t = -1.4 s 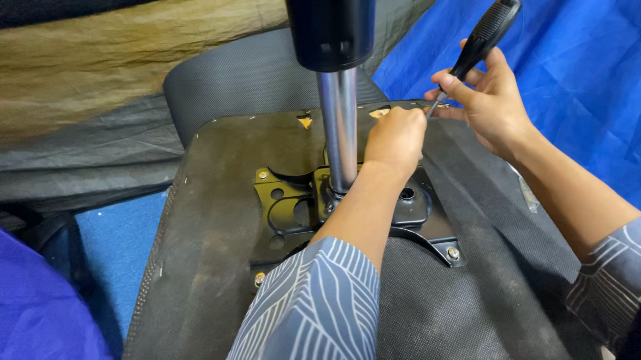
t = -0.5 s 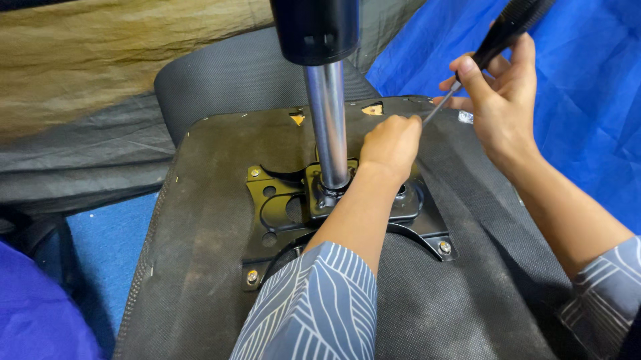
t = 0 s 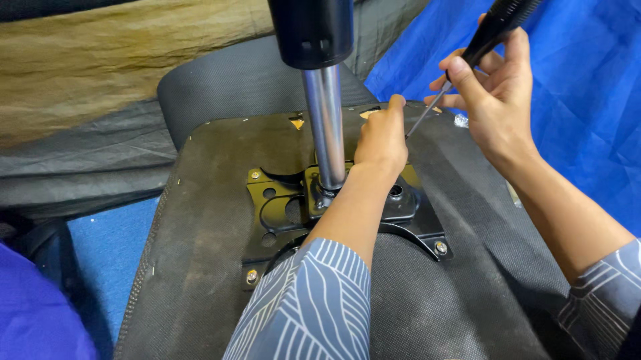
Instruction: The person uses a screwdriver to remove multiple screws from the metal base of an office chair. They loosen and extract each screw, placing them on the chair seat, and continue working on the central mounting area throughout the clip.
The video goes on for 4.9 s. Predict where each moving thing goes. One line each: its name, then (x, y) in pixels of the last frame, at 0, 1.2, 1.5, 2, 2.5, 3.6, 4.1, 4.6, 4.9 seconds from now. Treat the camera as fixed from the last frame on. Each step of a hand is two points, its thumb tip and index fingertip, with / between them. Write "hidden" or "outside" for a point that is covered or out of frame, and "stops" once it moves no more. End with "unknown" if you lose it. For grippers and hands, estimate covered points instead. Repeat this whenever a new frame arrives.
black-handled screwdriver: (473, 52) (420, 62) (415, 61) (410, 56) (409, 60) (420, 73) (417, 66) stops
left hand: (391, 135)/(400, 104) (410, 134)/(409, 127) (407, 125)/(412, 124) (400, 136)/(413, 123) (404, 134)/(409, 127) (405, 139)/(404, 136) (408, 147)/(406, 136) (404, 134)/(403, 130) (403, 141)/(406, 133)
right hand: (452, 65)/(481, 25) (398, 91)/(416, 65) (395, 83)/(405, 50) (394, 78)/(392, 45) (396, 82)/(404, 42) (407, 100)/(391, 65) (398, 86)/(397, 73) (409, 89)/(405, 39) (405, 87)/(401, 55)

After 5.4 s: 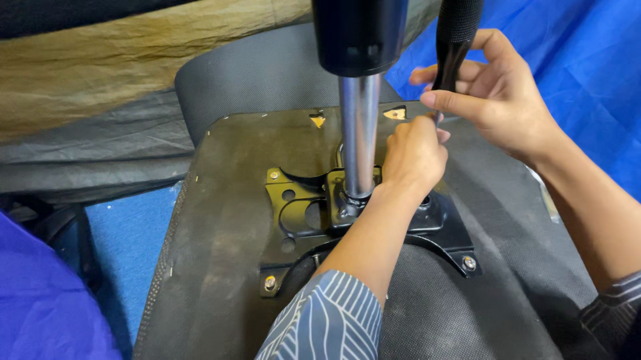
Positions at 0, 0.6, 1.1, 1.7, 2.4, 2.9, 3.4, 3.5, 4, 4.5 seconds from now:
black-handled screwdriver: (448, 70) (453, 66) (457, 63) (454, 60) (438, 65) (451, 70) (434, 71) (436, 70) (458, 73) (442, 67)
left hand: (433, 144)/(439, 122) (448, 141)/(439, 137) (440, 143)/(447, 118) (440, 139)/(440, 128) (429, 140)/(438, 126) (441, 134)/(434, 122) (422, 141)/(431, 129) (424, 139)/(433, 125) (438, 133)/(438, 126) (433, 137)/(437, 125)
right hand: (433, 97)/(448, 52) (438, 93)/(448, 65) (449, 85)/(441, 35) (439, 89)/(437, 50) (449, 89)/(442, 43) (443, 100)/(445, 71) (436, 91)/(423, 53) (424, 89)/(421, 56) (422, 99)/(431, 70) (429, 86)/(425, 58)

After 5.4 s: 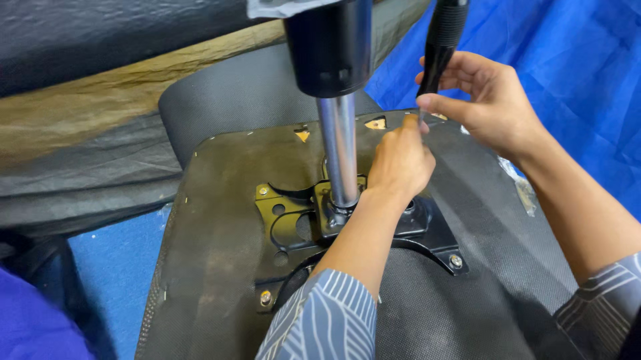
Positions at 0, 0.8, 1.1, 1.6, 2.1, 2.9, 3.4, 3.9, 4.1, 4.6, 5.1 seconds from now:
black-handled screwdriver: (433, 76) (426, 92) (422, 87) (421, 83) (422, 87) (433, 79) (416, 79) (414, 80) (408, 80) (418, 85) (427, 95)
left hand: (421, 146)/(421, 126) (417, 153)/(416, 137) (412, 141)/(415, 140) (416, 155)/(421, 135) (418, 147)/(422, 140) (416, 138)/(418, 136) (415, 138)/(411, 132) (408, 135)/(414, 130) (405, 142)/(414, 121) (424, 135)/(415, 138) (425, 143)/(421, 147)
right hand: (423, 108)/(425, 70) (414, 115)/(405, 89) (398, 108)/(408, 82) (421, 92)/(407, 72) (405, 106)/(417, 78) (411, 103)/(417, 74) (408, 102)/(419, 80) (413, 103)/(396, 66) (413, 102)/(398, 70) (409, 112)/(409, 74) (404, 119)/(408, 91)

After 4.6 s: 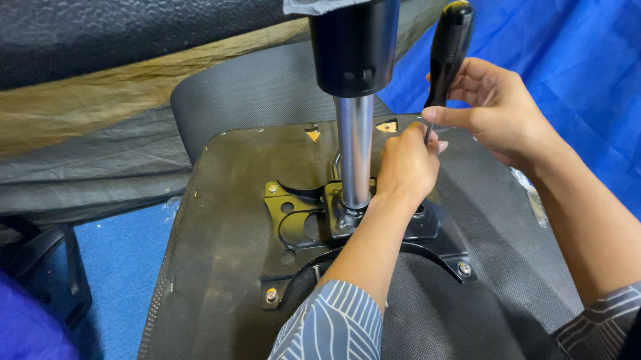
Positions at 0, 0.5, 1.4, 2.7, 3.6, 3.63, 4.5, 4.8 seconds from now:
black-handled screwdriver: (438, 92) (446, 102) (447, 93) (448, 87) (447, 89) (446, 90) (450, 97) (442, 92)
left hand: (440, 142)/(430, 144) (440, 150)/(436, 154) (426, 149)/(435, 142) (440, 144)/(427, 142) (436, 131)/(432, 126) (435, 130)/(432, 126) (435, 139)/(429, 132) (425, 141)/(433, 131)
right hand: (428, 118)/(430, 80) (422, 125)/(428, 97) (439, 110)/(434, 80) (440, 106)/(441, 86) (433, 110)/(446, 78) (433, 111)/(445, 76) (426, 120)/(437, 84) (438, 112)/(431, 78)

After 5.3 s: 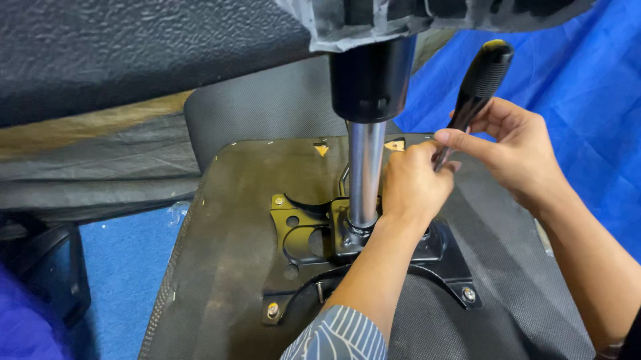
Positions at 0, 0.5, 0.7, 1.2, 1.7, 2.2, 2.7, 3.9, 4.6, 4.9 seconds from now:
black-handled screwdriver: (461, 118) (448, 117) (452, 118) (455, 118) (463, 115) (465, 114) (456, 118) (438, 119) (442, 118) (449, 120)
left hand: (451, 166)/(444, 159) (431, 169)/(442, 155) (447, 163)/(437, 153) (431, 165)/(444, 146) (445, 157)/(440, 146) (438, 160)/(444, 149) (432, 159)/(439, 155) (427, 177)/(434, 153) (425, 171)/(439, 148) (431, 172)/(441, 153)
right hand: (446, 138)/(452, 121) (451, 133)/(446, 98) (447, 137)/(446, 106) (455, 136)/(442, 105) (444, 131)/(446, 109) (450, 125)/(450, 106) (437, 141)/(435, 108) (444, 135)/(439, 92) (440, 141)/(443, 90) (436, 147)/(456, 92)

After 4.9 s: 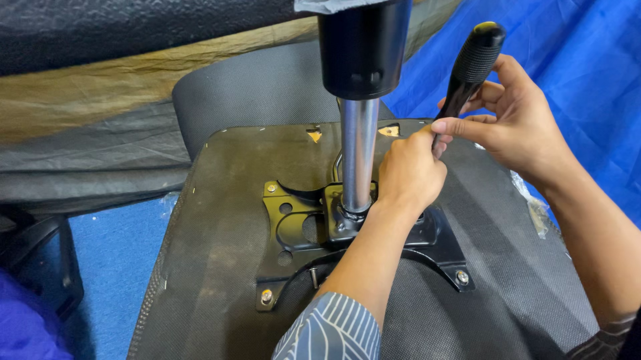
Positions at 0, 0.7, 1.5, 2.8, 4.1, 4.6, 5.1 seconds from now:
black-handled screwdriver: (454, 104) (451, 99) (453, 105) (452, 106) (446, 105) (481, 103) (465, 103)
left hand: (434, 159)/(444, 139) (429, 159)/(443, 140) (434, 150)/(435, 148) (436, 159)/(444, 154) (447, 155)/(440, 139) (436, 154)/(443, 143) (435, 155)/(441, 142)
right hand: (440, 132)/(461, 74) (442, 118)/(448, 75) (430, 124)/(437, 81) (444, 130)/(444, 102) (440, 122)/(448, 95) (452, 111)/(453, 102) (454, 119)/(464, 94)

